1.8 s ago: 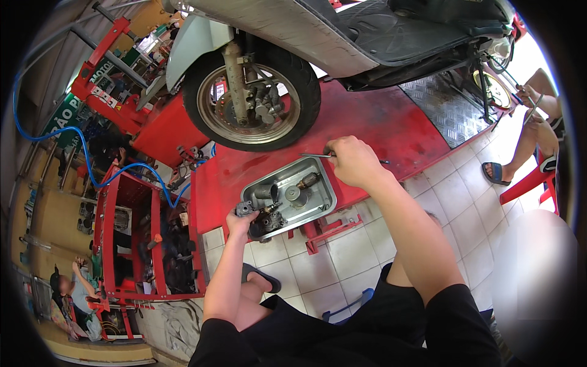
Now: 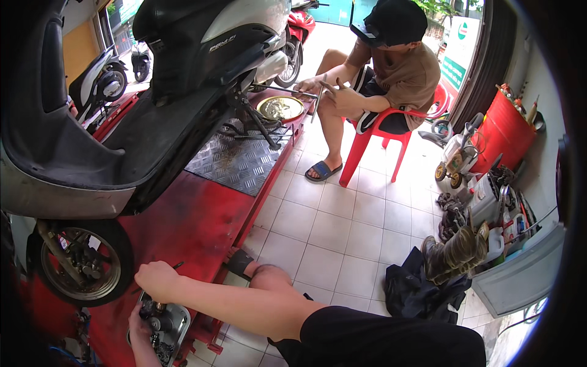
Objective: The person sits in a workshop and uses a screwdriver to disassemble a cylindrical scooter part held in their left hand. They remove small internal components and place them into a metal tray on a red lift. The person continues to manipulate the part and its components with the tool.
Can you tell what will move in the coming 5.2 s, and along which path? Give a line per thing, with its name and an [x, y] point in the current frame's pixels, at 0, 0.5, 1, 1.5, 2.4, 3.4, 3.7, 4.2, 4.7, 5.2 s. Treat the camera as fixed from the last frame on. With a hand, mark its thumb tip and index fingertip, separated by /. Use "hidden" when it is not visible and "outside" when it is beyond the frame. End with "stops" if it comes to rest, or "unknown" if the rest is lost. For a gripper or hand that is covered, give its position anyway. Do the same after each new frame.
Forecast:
dark-handled screwdriver: [174, 267] [175, 269] [172, 272] [173, 277] [155, 300] [172, 321] [174, 317] [161, 300] [156, 316] [157, 316]
left hand: [140, 302]/[145, 302] [138, 301]/[149, 299] [134, 304]/[145, 301] [135, 309]/[144, 304] [169, 357]/[165, 349] outside outside outside outside/[204, 365] outside/[203, 365]
right hand: [156, 291]/[150, 284] [155, 293]/[148, 286] [159, 302]/[149, 292] [161, 307]/[150, 295] [165, 304]/[162, 296] [181, 319]/[180, 316] [182, 311]/[181, 309] [177, 301]/[172, 297] [167, 326]/[160, 311] [171, 320]/[161, 310]

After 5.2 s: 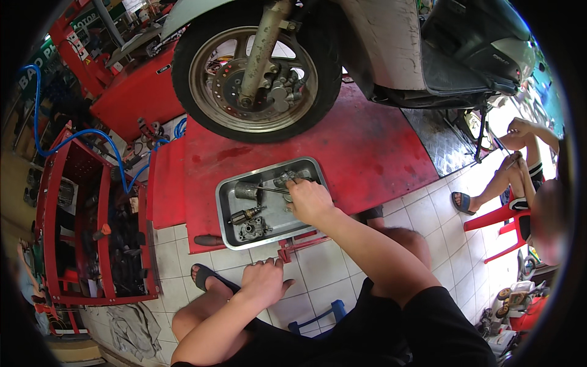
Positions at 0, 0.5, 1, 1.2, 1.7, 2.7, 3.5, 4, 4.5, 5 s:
dark-handled screwdriver: [283, 191] [292, 195] [311, 182] [311, 184] [317, 180] [297, 188] [330, 174] [326, 185] [330, 188] [312, 198]
cylindrical metal motor casing: [289, 197] [296, 206] stops
right hand: [294, 205]/[293, 188] [297, 210]/[301, 190] [319, 186]/[320, 180] [321, 190]/[322, 185] [327, 183]/[327, 182] [309, 195]/[308, 192] [343, 181]/[342, 177] [343, 187]/[341, 184] [346, 186]/[345, 183] [334, 200]/[330, 196]

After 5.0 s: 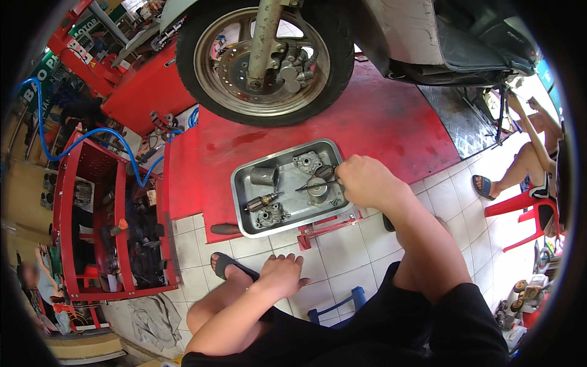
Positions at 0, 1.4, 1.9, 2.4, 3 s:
dark-handled screwdriver: [330, 182] [317, 157] [313, 160] [315, 156] [317, 157]
right hand: [353, 184]/[349, 179] [312, 166]/[317, 165] [313, 171]/[317, 163] [314, 164]/[315, 156] [316, 167]/[322, 158]

